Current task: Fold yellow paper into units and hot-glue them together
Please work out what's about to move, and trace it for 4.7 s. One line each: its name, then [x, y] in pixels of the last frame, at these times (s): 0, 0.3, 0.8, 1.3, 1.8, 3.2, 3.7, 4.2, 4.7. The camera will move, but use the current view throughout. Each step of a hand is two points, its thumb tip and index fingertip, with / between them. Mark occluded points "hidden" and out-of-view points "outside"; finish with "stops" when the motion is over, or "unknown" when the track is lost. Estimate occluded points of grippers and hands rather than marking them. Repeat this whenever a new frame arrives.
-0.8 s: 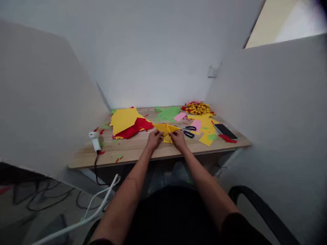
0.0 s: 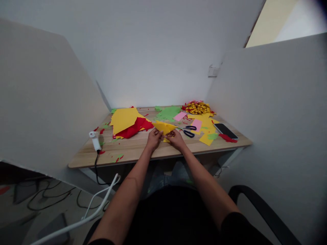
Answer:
folded yellow paper square: [165, 128] [166, 128] [164, 124] [165, 130] [167, 133] [164, 147] [164, 144] [162, 139] [163, 138]
left hand: [162, 130]/[163, 129] [162, 130]/[163, 129] [160, 128]/[161, 129] [155, 128]/[153, 126] [164, 138]/[165, 137] [162, 154]/[165, 147] [160, 152]/[161, 151] [160, 149]/[161, 146] [159, 142]/[158, 144]
right hand: [165, 133]/[166, 132] [167, 131]/[167, 131] [170, 129]/[173, 125] [171, 129]/[171, 128] [174, 137]/[171, 129] [170, 159]/[165, 155] [167, 151]/[167, 153] [168, 147]/[166, 148] [166, 140]/[167, 143]

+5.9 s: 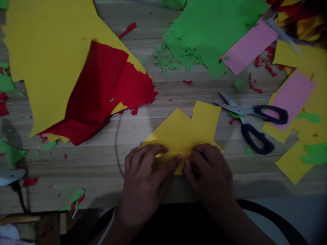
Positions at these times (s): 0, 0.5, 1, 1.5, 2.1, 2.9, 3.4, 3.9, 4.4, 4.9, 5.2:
folded yellow paper square: [178, 144] [177, 144] [179, 143] [179, 143] [180, 143] [176, 138] [180, 156] [180, 158] [180, 155] [178, 152] [179, 152]
yellow rectangular paper strip: [203, 128] [203, 128] [203, 128] [203, 128] [203, 128] [208, 128] [216, 154] [219, 158] stops
left hand: [172, 165]/[181, 157] [172, 166]/[181, 157] [173, 166]/[182, 157] [171, 165]/[181, 156] [172, 164]/[180, 158] [162, 184]/[180, 172] [162, 170]/[173, 167] [153, 172]/[169, 164] [161, 178]/[162, 174] [166, 199]/[175, 185] [166, 196]/[173, 181]
right hand: [189, 158]/[189, 165] [189, 158]/[189, 166] [189, 158]/[189, 166] [188, 158]/[188, 164] [181, 182]/[180, 165] [188, 197]/[187, 175] [193, 197]/[185, 189] [188, 195]/[183, 193] [187, 172]/[189, 178] [185, 168]/[189, 178] [184, 168]/[188, 178]

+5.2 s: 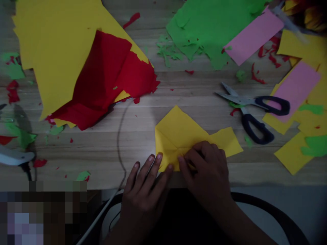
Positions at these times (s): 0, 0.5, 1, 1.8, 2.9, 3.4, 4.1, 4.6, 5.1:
folded yellow paper square: [179, 141] [178, 140] [178, 141] [178, 140] [182, 142] [177, 140] [182, 133] [179, 132] [183, 129]
yellow rectangular paper strip: [218, 146] [218, 146] [218, 146] [218, 146] [218, 146] [214, 143] [197, 164] [198, 158] [198, 158]
left hand: [165, 182]/[172, 167] [153, 183]/[161, 171] [167, 183]/[173, 162] [166, 179]/[177, 159] [152, 183]/[164, 165] [158, 190]/[168, 169] [162, 141]/[169, 128] [160, 143]/[167, 129] [170, 151]/[172, 139]
right hand: [183, 155]/[187, 165] [183, 155]/[187, 164] [183, 155]/[187, 164] [183, 154]/[186, 163] [187, 191]/[178, 171] [195, 189]/[185, 169] [199, 164]/[183, 156] [201, 148]/[187, 145] [209, 143]/[192, 136]

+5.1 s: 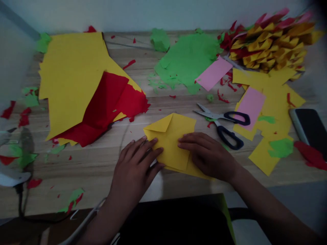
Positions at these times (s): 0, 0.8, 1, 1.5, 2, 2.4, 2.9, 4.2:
left hand: [162, 161]/[163, 149] [160, 160]/[165, 144] [160, 160]/[164, 146] [163, 177]/[170, 161] [162, 183]/[169, 168] [159, 183]/[166, 174] [167, 154]/[162, 133] [188, 161]/[168, 131]
right hand: [194, 151]/[179, 145] [173, 149]/[177, 150] [170, 144]/[175, 145] [170, 143]/[173, 142] [170, 143]/[173, 142] [170, 143]/[174, 142] [169, 143]/[173, 141] [165, 115]/[161, 114]

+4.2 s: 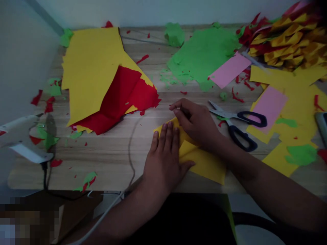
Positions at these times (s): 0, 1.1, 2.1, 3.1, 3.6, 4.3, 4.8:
folded yellow paper square: [180, 136] [177, 128] [211, 94] [189, 113] [187, 107] [193, 106] [190, 101]
right hand: [175, 111]/[170, 110] [181, 118]/[184, 121] [218, 80]/[225, 81] [202, 91]/[199, 96] [204, 83]/[200, 90] [215, 77]/[199, 90] [191, 97]/[187, 95]

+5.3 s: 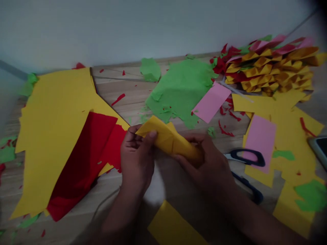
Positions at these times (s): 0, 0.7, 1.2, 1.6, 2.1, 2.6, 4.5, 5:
folded yellow paper square: [169, 140] [156, 145] [160, 143] [163, 157] [185, 165] [178, 172] [203, 190] [178, 158]
left hand: [156, 131]/[146, 129] [158, 132]/[138, 116] [166, 136]/[152, 120] [143, 126]/[149, 118] [185, 154]/[195, 140] [182, 146]/[173, 147] [192, 155]/[187, 147] [162, 137]/[147, 136]
right hand: [178, 155]/[184, 139] [175, 162]/[175, 152] [177, 160]/[173, 149] [176, 158]/[179, 174] [176, 160]/[178, 153] [188, 152]/[189, 152] [202, 145]/[180, 139] [185, 153]/[184, 141]

